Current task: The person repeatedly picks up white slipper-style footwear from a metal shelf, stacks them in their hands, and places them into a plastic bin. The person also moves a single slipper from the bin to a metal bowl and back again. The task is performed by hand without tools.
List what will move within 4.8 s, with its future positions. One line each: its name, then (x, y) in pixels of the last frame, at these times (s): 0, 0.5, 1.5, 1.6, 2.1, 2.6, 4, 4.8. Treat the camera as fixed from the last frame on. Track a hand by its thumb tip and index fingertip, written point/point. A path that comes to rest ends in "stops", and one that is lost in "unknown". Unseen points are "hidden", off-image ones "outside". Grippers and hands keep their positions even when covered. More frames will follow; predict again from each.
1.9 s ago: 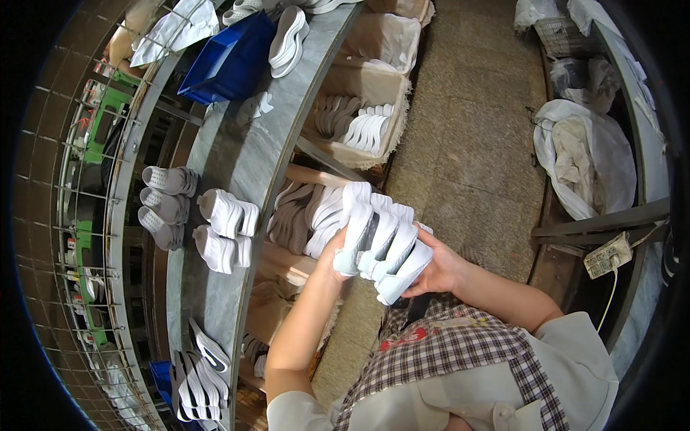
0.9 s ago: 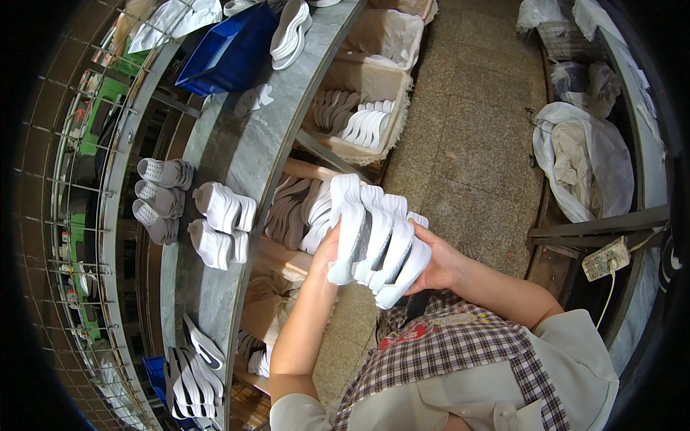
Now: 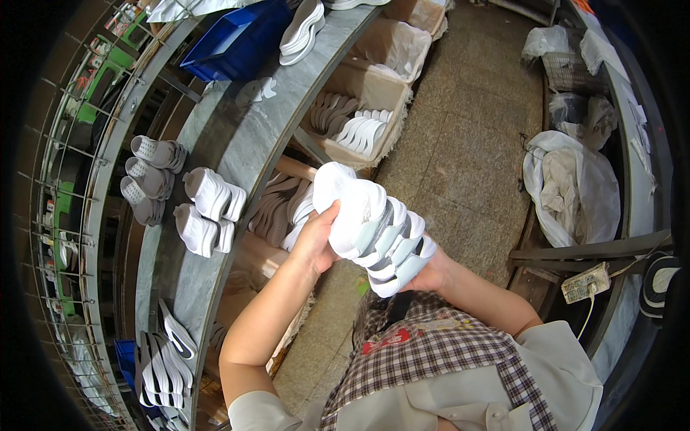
stack of white shoe soles: (384, 237) (383, 236) (393, 234) (395, 231) (395, 220) (341, 202) (356, 236) (347, 217)
white shoe sole: (348, 210) (346, 208) (344, 204) (340, 198) (337, 194) (277, 223) (341, 287) (323, 278)
left hand: (339, 200)/(349, 196) (335, 198)/(345, 195) (327, 194)/(321, 182) (322, 190)/(312, 177) (313, 184)/(296, 167) (297, 214)/(310, 196) (343, 297)/(326, 254) (323, 292)/(300, 251)
right hand: (408, 217)/(372, 239) (406, 215)/(372, 237) (393, 209)/(370, 216) (388, 203)/(366, 210) (375, 192)/(350, 202) (375, 220)/(380, 167) (399, 261)/(382, 211) (386, 252)/(363, 193)

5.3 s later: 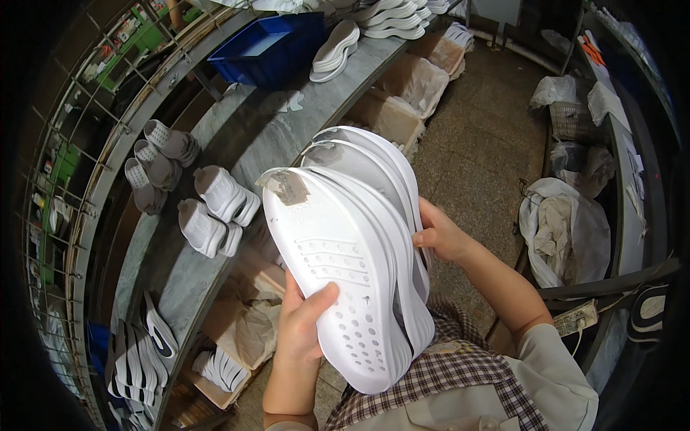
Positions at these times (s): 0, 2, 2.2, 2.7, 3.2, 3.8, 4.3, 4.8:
stack of white shoe soles: (377, 232) (384, 246) (384, 249) (384, 251) (383, 249) (386, 270) (361, 268) (338, 270)
white shoe sole: (332, 278) (331, 304) (331, 306) (333, 307) (334, 304) (315, 302) (190, 286) (185, 284)
left hand: (332, 288)/(315, 248) (328, 313)/(316, 267) (327, 312)/(323, 276) (330, 312)/(324, 276) (333, 311)/(320, 267) (291, 296)/(299, 274) (177, 282)/(171, 281) (236, 251)/(208, 223)
right hand: (411, 237)/(390, 200) (419, 285)/(416, 216) (421, 288)/(416, 217) (420, 290)/(418, 220) (420, 289)/(418, 219) (418, 264)/(394, 238) (397, 263)/(368, 238) (374, 276)/(364, 235)

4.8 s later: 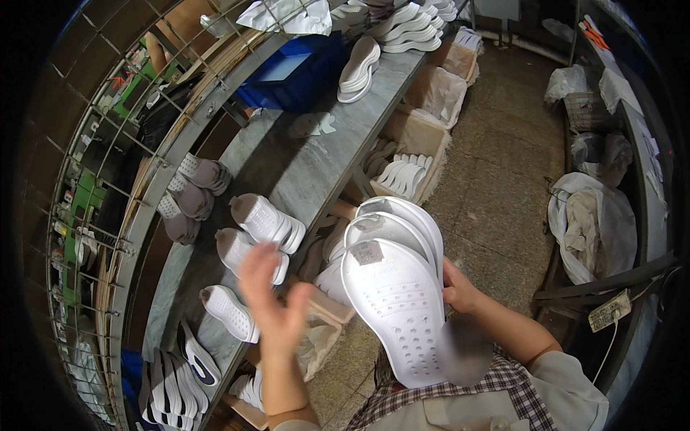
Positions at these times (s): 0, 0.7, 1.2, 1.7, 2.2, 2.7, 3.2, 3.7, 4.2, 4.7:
stack of white shoe soles: (396, 291) (465, 304) (455, 301) (451, 300) (446, 303) (445, 305) (446, 310) (446, 315) (446, 305) (437, 291)
left hand: (299, 283)/(266, 257) (425, 280)/(420, 266) (423, 287)/(418, 278) (410, 297)/(408, 286) (408, 304)/(429, 276) (409, 308)/(422, 282) (411, 314)/(426, 288) (407, 320)/(417, 295) (413, 305)/(361, 288) (448, 338)/(405, 303)

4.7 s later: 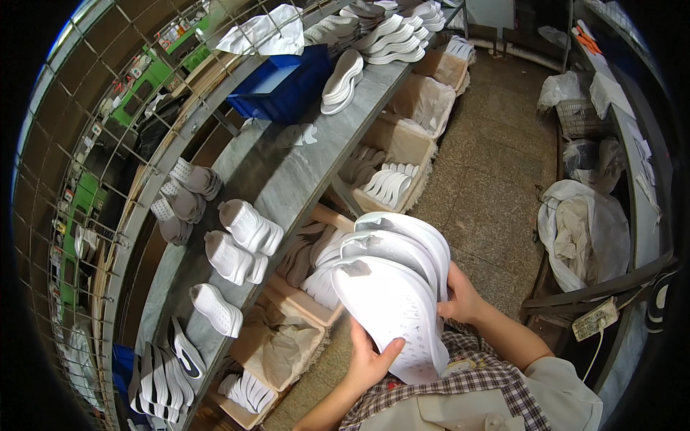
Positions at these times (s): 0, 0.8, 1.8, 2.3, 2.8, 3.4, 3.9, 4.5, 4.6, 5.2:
stack of white shoe soles: (395, 293) (395, 296) (396, 295) (396, 297) (416, 295) (422, 294) (372, 289) (368, 290) (375, 286) (368, 308)
left hand: (403, 339)/(364, 302) (397, 337)/(370, 303) (396, 336)/(376, 307) (397, 338)/(376, 306) (410, 337)/(372, 301) (413, 337)/(370, 304) (357, 298)/(355, 271) (328, 298)/(347, 287) (322, 296)/(337, 294) (350, 301)/(331, 283)
right hand: (431, 308)/(425, 259) (430, 322)/(430, 264) (435, 319)/(429, 266) (434, 321)/(430, 265) (435, 315)/(431, 255) (433, 311)/(427, 256) (405, 313)/(396, 250) (412, 281)/(389, 267) (419, 275)/(390, 273) (385, 300)/(374, 286)

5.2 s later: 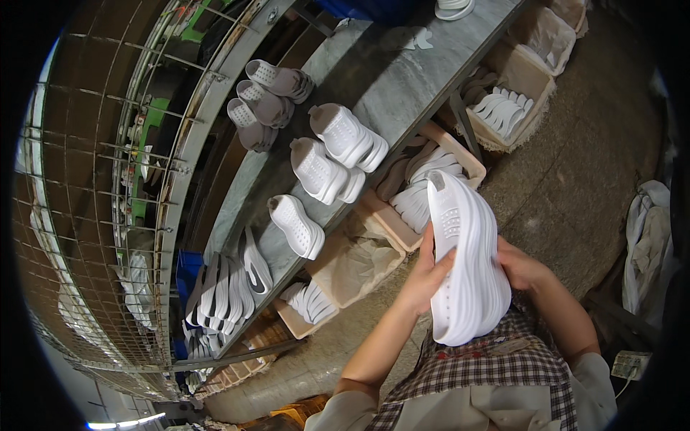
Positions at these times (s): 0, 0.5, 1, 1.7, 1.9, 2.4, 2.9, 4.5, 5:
stack of white shoe soles: (469, 261) (472, 248) (464, 254) (483, 250) (492, 252) (485, 271) (487, 322) (437, 174) (437, 174)
white shoe sole: (295, 225) (295, 227) (437, 242) hidden hidden hidden hidden hidden hidden
white shoe sole: (340, 134) (340, 134) (340, 134) (340, 134) (340, 133) (456, 255) hidden hidden hidden
left hand: (455, 252)/(435, 220) (320, 257)/(300, 245) (457, 329)/(447, 310) (363, 171)/(333, 144) (359, 165)/(338, 148) (476, 335)/(489, 294) (436, 306)/(447, 283) (426, 212)/(424, 210) (242, 164)/(241, 167)
right hand: (490, 258)/(478, 232) (488, 238)/(471, 234) (481, 243)/(470, 225) (516, 240)/(499, 223) (520, 241)/(503, 232) (504, 243)/(487, 245) (482, 280)/(472, 298) (518, 297)/(519, 300) (531, 279)/(534, 280)

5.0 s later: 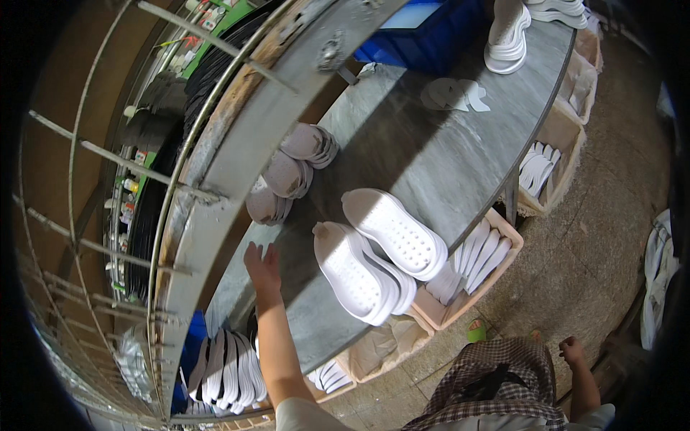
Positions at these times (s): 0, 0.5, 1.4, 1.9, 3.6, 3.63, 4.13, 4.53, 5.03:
second stack of white shoe soles: (266, 205) (307, 255) (444, 389) (540, 355) (574, 324) (576, 323) (586, 320) (585, 323) (579, 325)
left hand: (251, 245)/(250, 244) (261, 230)/(267, 227) (433, 424)/(415, 388) (538, 365)/(531, 339) (570, 326)/(571, 318) (573, 325)/(572, 317) (586, 321)/(582, 315) (583, 325)/(579, 317) (576, 331)/(574, 318)
right hand: (562, 345)/(564, 344) (520, 345)/(526, 338) (484, 381)/(472, 359) (586, 355)/(558, 350) (620, 320)/(590, 332) (620, 318)/(590, 330) (620, 314)/(594, 328) (621, 319)/(594, 332) (623, 323)/(595, 334)

